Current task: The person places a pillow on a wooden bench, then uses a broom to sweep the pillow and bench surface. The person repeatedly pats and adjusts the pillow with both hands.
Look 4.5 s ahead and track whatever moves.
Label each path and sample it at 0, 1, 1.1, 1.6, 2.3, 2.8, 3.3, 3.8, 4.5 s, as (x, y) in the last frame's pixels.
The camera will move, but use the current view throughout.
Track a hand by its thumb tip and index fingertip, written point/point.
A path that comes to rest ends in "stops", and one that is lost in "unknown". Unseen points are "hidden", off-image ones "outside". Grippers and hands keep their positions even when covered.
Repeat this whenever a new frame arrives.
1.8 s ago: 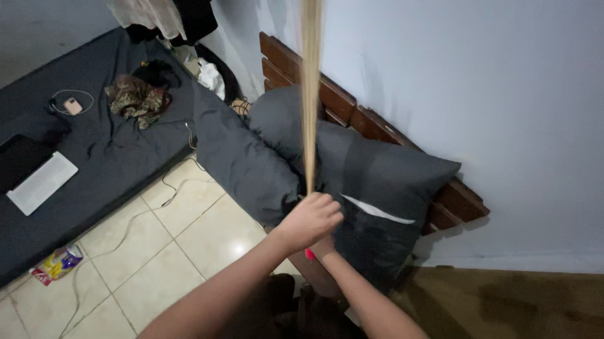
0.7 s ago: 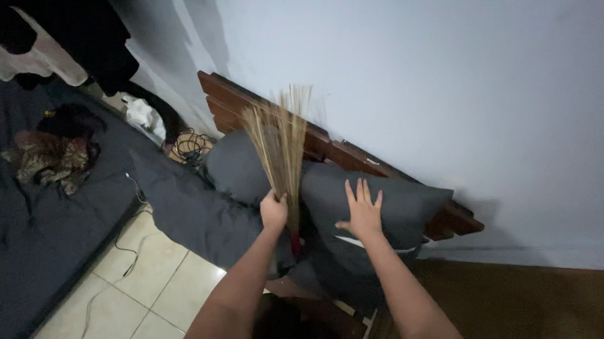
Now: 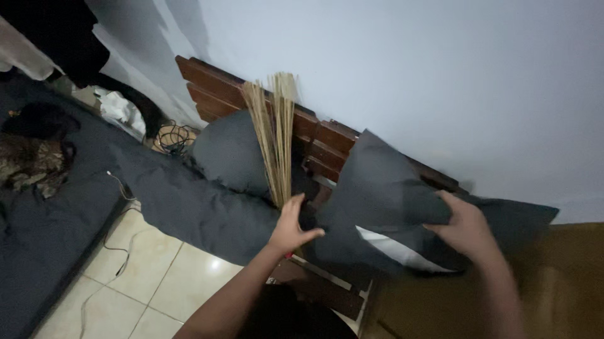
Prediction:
dark gray rectangular pillow with white slit: (415, 226) (355, 235) (345, 241) (322, 256) (327, 267) (321, 268) (313, 272) (312, 283) (318, 292)
left hand: (322, 230)/(300, 192) (357, 279)/(356, 272) (346, 273)/(347, 264) (328, 293)/(320, 266) (311, 294)/(297, 269) (332, 312)/(321, 284) (351, 267)/(347, 238) (367, 280)/(360, 251) (318, 301)/(302, 276)
right hand: (426, 227)/(434, 194) (424, 244)/(432, 231) (413, 242)/(421, 227) (312, 260)/(312, 234) (313, 277)/(311, 251) (343, 256)/(347, 235) (353, 249)/(356, 225) (356, 260)/(358, 237) (371, 259)/(395, 242)

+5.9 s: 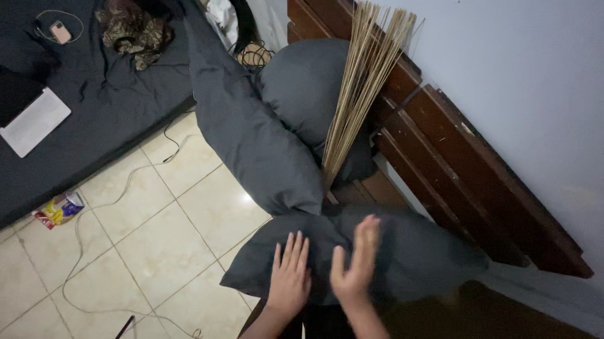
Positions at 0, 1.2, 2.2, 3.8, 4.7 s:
dark gray rectangular pillow with white slit: (354, 256) (346, 261) (337, 275) (329, 275) (329, 276)
left hand: (308, 274)/(305, 240) (374, 262)/(366, 227) (284, 229)/(261, 227) (297, 264)/(294, 254) (239, 223)/(217, 216)
right hand: (335, 247)/(356, 224) (411, 242)/(430, 222) (409, 252)/(417, 269) (382, 262)/(391, 274) (440, 258)/(474, 268)

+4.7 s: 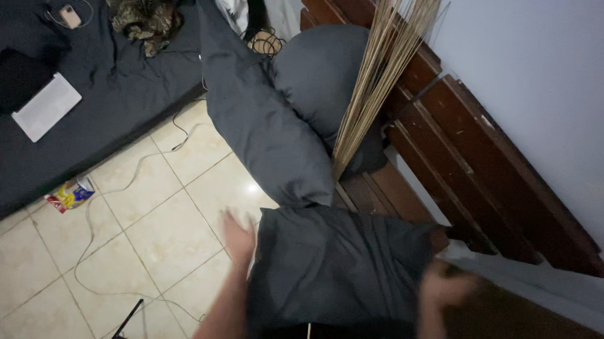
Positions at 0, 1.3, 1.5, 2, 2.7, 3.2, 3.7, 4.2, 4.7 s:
dark gray rectangular pillow with white slit: (338, 271) (339, 284) (352, 279) (377, 231) (375, 243) (369, 236) (354, 232) (348, 238) (346, 239)
left hand: (249, 215)/(228, 207) (280, 255)/(273, 258) (268, 268)/(262, 260) (302, 241)/(300, 229) (289, 244)/(269, 217) (319, 261)/(308, 227) (357, 248)/(355, 220) (395, 232)/(393, 209) (411, 239)/(413, 214)
right hand: (452, 257)/(487, 270) (405, 283)/(415, 298) (436, 291)/(449, 296) (427, 237)/(426, 244) (362, 226)/(393, 208) (339, 224)/(357, 202) (365, 230)/(379, 203) (380, 248)/(390, 224) (400, 244)/(415, 221)

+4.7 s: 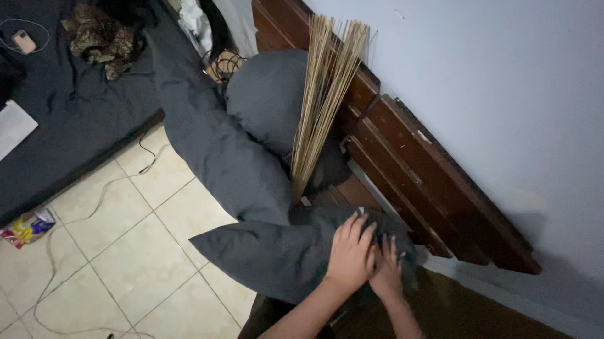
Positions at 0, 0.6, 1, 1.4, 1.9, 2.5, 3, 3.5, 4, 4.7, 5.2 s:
dark gray rectangular pillow with white slit: (311, 254) (317, 260) (322, 257) (321, 262) (325, 262) (317, 260) (326, 262) (323, 262) (322, 254) (314, 258) (317, 260)
left hand: (371, 250)/(371, 226) (385, 243)/(384, 213) (349, 252)/(347, 228) (326, 249)/(325, 222) (280, 264)/(276, 243) (228, 266)/(207, 250) (241, 284)/(242, 257) (275, 273)/(270, 250) (335, 255)/(327, 226) (375, 269)/(370, 258) (329, 252)/(319, 224)
right hand: (365, 254)/(377, 231) (371, 259)/(393, 243) (376, 240)/(395, 221) (356, 230)/(376, 211) (308, 249)/(318, 228) (265, 264)/(271, 237) (249, 276)/(254, 250) (302, 246)/(315, 223) (364, 233)/(375, 210) (381, 258)/(387, 234) (386, 257)/(397, 239)

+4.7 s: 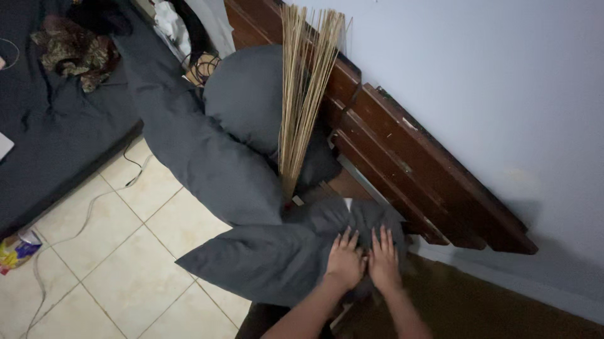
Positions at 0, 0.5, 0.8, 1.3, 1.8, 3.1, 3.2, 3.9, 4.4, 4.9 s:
dark gray rectangular pillow with white slit: (302, 254) (304, 256) (305, 252) (316, 258) (327, 258) (306, 259) (309, 255) (311, 255) (317, 256) (325, 262)
left hand: (364, 260)/(359, 249) (314, 247)/(303, 220) (308, 245)/(304, 222) (235, 265)/(218, 246) (258, 274)/(254, 253) (380, 250)/(378, 222) (372, 261)/(373, 236) (303, 261)/(288, 237) (274, 273)/(268, 245) (269, 282)/(264, 259)
right hand: (370, 248)/(374, 224) (374, 247)/(384, 228) (323, 237)/(331, 213) (284, 258)/(296, 234) (264, 273)/(265, 249) (395, 230)/(404, 211) (435, 226)/(450, 209) (371, 218)/(390, 197) (286, 255)/(292, 231) (255, 270)/(254, 247)

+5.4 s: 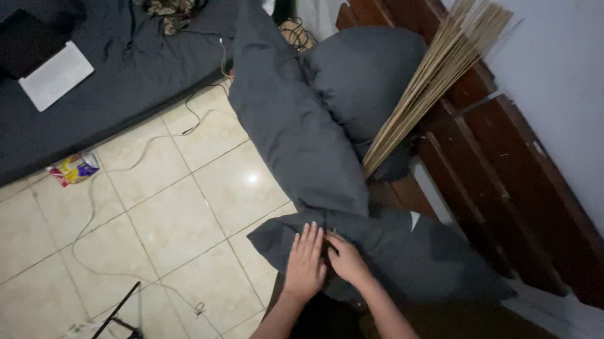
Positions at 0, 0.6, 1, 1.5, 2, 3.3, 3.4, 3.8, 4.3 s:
dark gray rectangular pillow with white slit: (377, 256) (365, 253) (357, 248) (357, 255) (361, 261) (356, 277) (356, 281) (354, 266) (357, 271)
left hand: (321, 264)/(318, 231) (366, 273)/(374, 240) (391, 288)/(409, 256) (420, 285)/(427, 259) (389, 268)/(391, 245) (353, 271)/(358, 241) (382, 278)/(385, 246) (376, 277)/(374, 252) (316, 256)/(301, 233)
right hand: (328, 246)/(322, 230) (424, 242)/(446, 223) (455, 236)/(471, 218) (415, 261)/(429, 243) (402, 228)/(408, 207) (359, 268)/(370, 236) (365, 268)/(378, 240) (414, 270)/(426, 253) (349, 265)/(363, 241)

